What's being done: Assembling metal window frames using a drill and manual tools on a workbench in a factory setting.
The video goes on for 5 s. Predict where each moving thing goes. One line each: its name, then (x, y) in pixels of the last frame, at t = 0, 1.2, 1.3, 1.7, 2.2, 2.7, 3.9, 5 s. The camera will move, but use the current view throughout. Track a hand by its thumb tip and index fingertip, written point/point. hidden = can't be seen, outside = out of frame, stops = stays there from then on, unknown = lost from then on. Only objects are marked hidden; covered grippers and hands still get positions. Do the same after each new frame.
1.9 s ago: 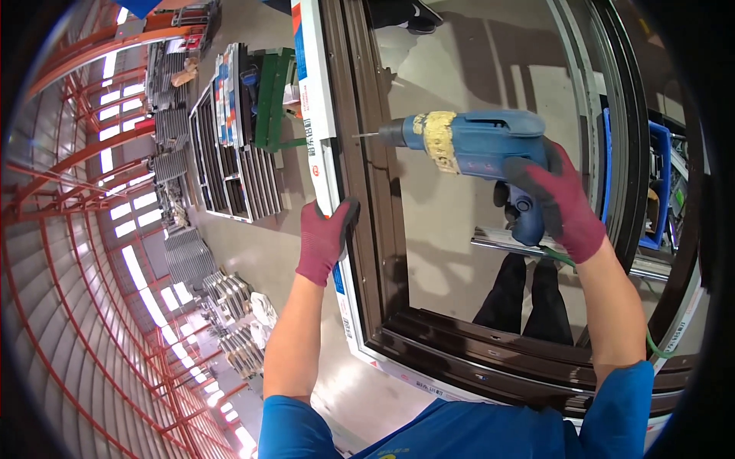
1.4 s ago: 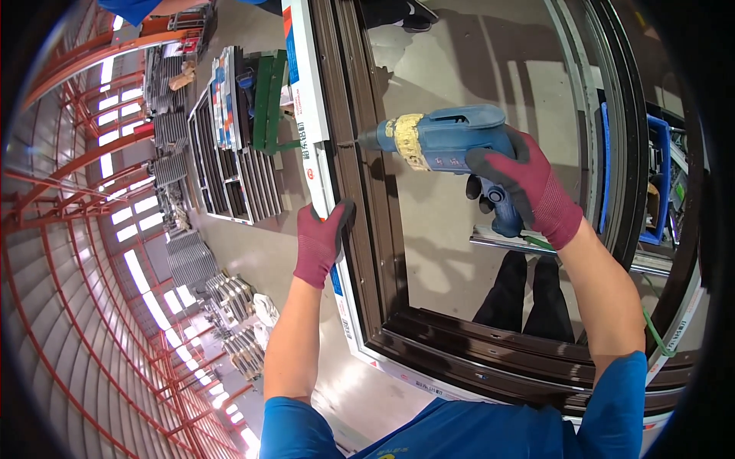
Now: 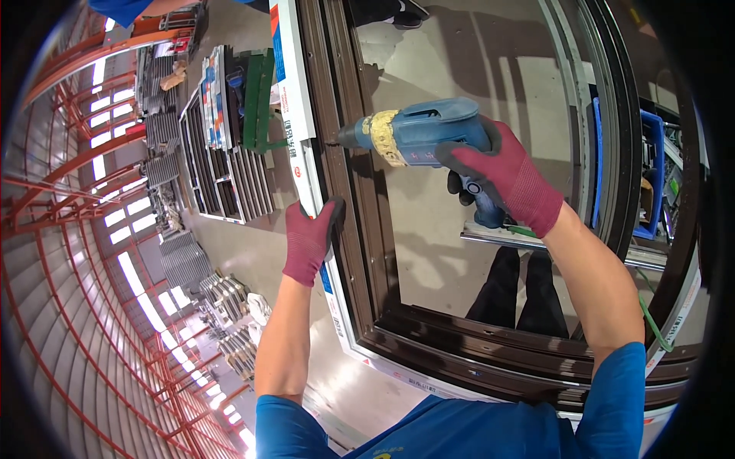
blue electric drill with yellow tape: (419, 135) hidden hidden (661, 168) (624, 144) (629, 168) stops
left hand: (332, 201)/(329, 206) (333, 177)/(335, 177) (323, 187)/(317, 181) (470, 372)/(458, 348) (482, 370)/(475, 352) (504, 375)/(492, 368) (591, 384)/(566, 380) (593, 392)/(576, 388)

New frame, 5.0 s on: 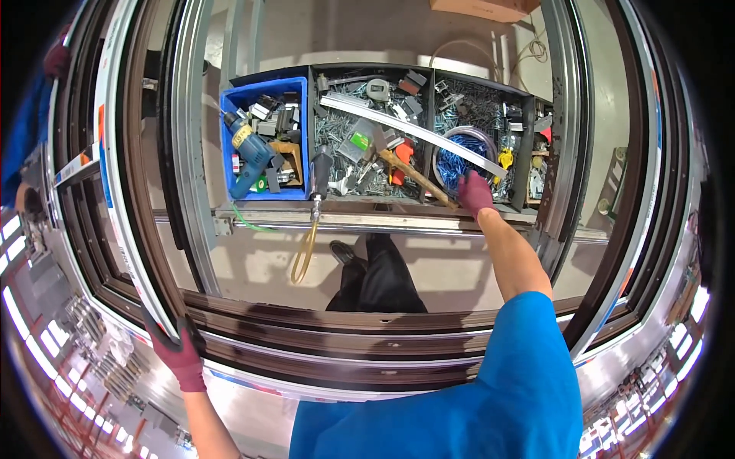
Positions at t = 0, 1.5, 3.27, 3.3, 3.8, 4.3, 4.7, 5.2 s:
black and silver pneumatic screwdriver: (323, 169) (326, 174) (170, 157) (174, 147) (178, 121) (181, 115) (171, 119) (162, 123)
long blue screw: hidden (238, 337) (113, 138) (117, 135) (125, 144) (124, 140) (122, 140) (118, 143)
left hand: (179, 321)/(145, 307) (250, 336)/(239, 325) (116, 241)/(116, 221) (112, 238)/(111, 217) (113, 142)/(134, 143) (98, 140)/(119, 139) (91, 139)/(115, 133) (105, 138)/(122, 131)
right hand: (461, 179)/(467, 180) (338, 183)/(338, 182) (248, 212)/(229, 124) (250, 197)/(234, 112) (246, 141)/(234, 84) (250, 134)/(234, 79) (238, 137)/(224, 80) (226, 141)/(210, 78)

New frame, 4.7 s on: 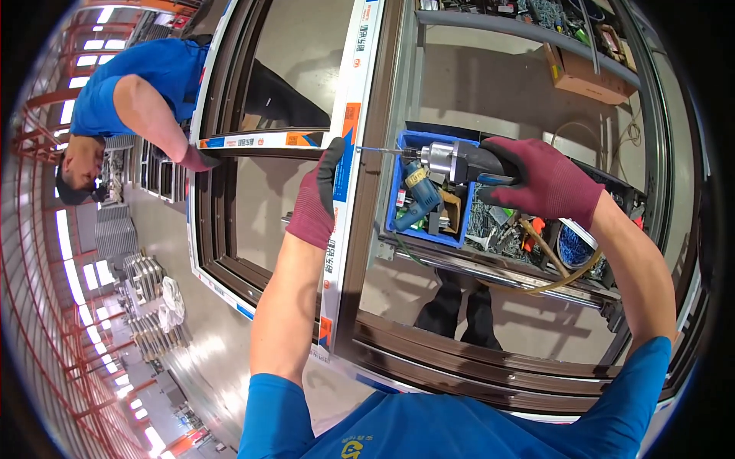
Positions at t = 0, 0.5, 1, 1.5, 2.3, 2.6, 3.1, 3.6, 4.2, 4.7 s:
black and silver pneumatic screwdriver: (462, 163) (452, 161) (436, 156) (478, 164) (441, 229) (442, 218) (478, 183) (478, 165) (468, 161) (465, 158)
long blue screw: hidden hidden hidden hidden (346, 201) (352, 194) (379, 143) (392, 144) (383, 144) (384, 145)
left hand: (347, 131)/(370, 139) (342, 136)/(358, 138) (347, 129)/(367, 131) (302, 172)/(324, 173) (339, 192)/(342, 171) (352, 185)/(355, 164) (358, 194)/(347, 173) (332, 127)/(352, 133) (330, 130)/(346, 139) (329, 128)/(348, 140)
right hand: (499, 196)/(488, 147) (487, 195)/(481, 141) (471, 192)/(460, 137) (504, 210)/(498, 153) (475, 275)/(470, 208) (476, 262)/(473, 200) (502, 232)/(496, 174) (504, 202)/(497, 149) (493, 197)/(489, 147) (492, 193)/(486, 140)

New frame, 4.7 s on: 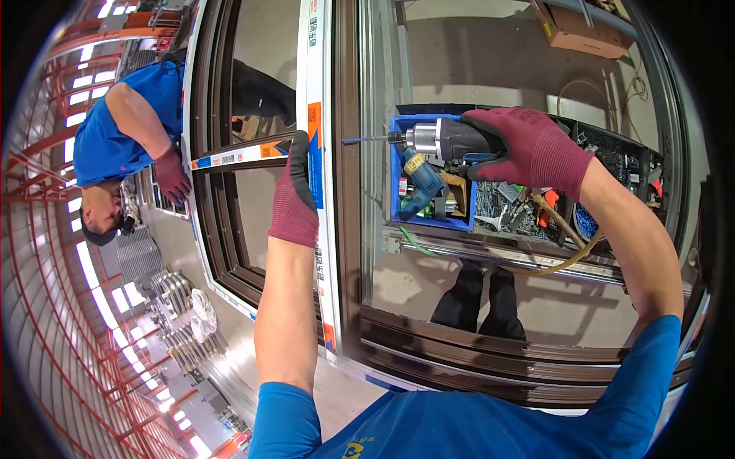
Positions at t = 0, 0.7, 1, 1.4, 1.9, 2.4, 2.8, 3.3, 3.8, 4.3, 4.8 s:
black and silver pneumatic screwdriver: (448, 140) (418, 132) (419, 136) (523, 187) (512, 203) stops
long white metal strip: (302, 63) (302, 63) (302, 63) (302, 63) (302, 63) outside outside hidden hidden hidden hidden
left hand: (299, 133)/(324, 140) (297, 135)/(328, 140) (300, 135)/(324, 140) (307, 133)/(322, 137) (298, 125)/(268, 121) (323, 50)/(341, 78) (296, 89)/(303, 123) (436, 349)/(418, 334) (425, 354)/(406, 365) (545, 392)/(567, 376) (547, 384)/(542, 369)
right hand: (486, 175)/(471, 116) (464, 163)/(439, 110) (465, 164)/(444, 115) (528, 219)/(536, 181) (513, 243)/(522, 225) (515, 346)/(529, 320) (500, 376)/(522, 356) unknown

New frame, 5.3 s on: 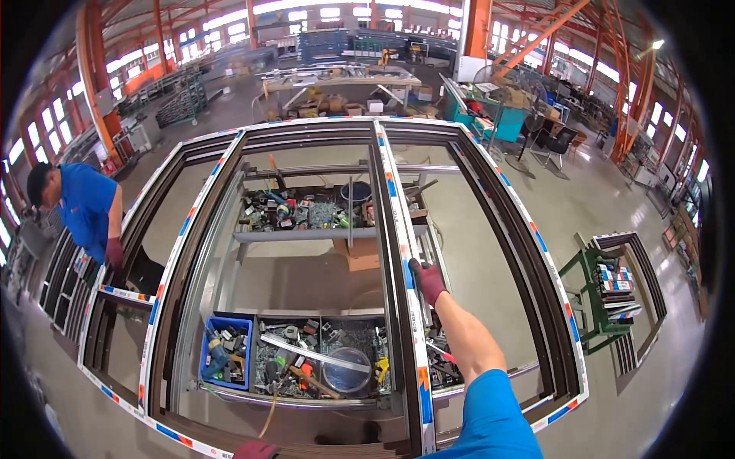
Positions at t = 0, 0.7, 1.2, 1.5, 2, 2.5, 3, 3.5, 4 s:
long white metal strip: (403, 212) (400, 210) (398, 210) (408, 236) stops
left hand: outside/(278, 451) outside/(278, 452) outside/(276, 451) outside outside/(275, 458) outside/(280, 457) outside outside (285, 449)/(262, 418)
right hand: (411, 262)/(412, 270) (402, 251)/(413, 255) (398, 254)/(414, 246) (455, 242)/(463, 258) (268, 275)/(272, 267) (307, 389)/(310, 373) (302, 376)/(289, 362) (301, 382)/(293, 367) (299, 364)/(297, 367)

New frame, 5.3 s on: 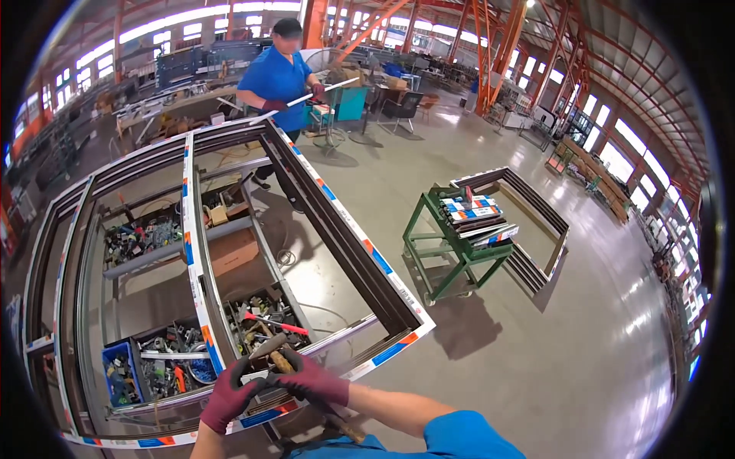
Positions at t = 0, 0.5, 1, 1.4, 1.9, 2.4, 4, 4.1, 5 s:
wooden-handled hammer: (301, 384) (307, 331) (252, 314) (241, 319) (236, 320) (233, 322) (238, 325) (239, 325) (245, 334)
small white marked block: (255, 376) (266, 307) (215, 291) (208, 288) stops
left hand: (262, 383)/(254, 362) (226, 331)/(197, 312) (214, 304)/(194, 289) (209, 296)/(193, 286) (209, 297)/(211, 273) (209, 298)/(211, 282) stops
right hand: (273, 378)/(270, 356) (280, 310)/(275, 310) (224, 285)/(228, 288) (218, 285)/(222, 285) (216, 289)/(224, 286) (215, 289)/(223, 284) (236, 309)/(230, 316) (236, 308)/(230, 315) (238, 322)/(239, 322)

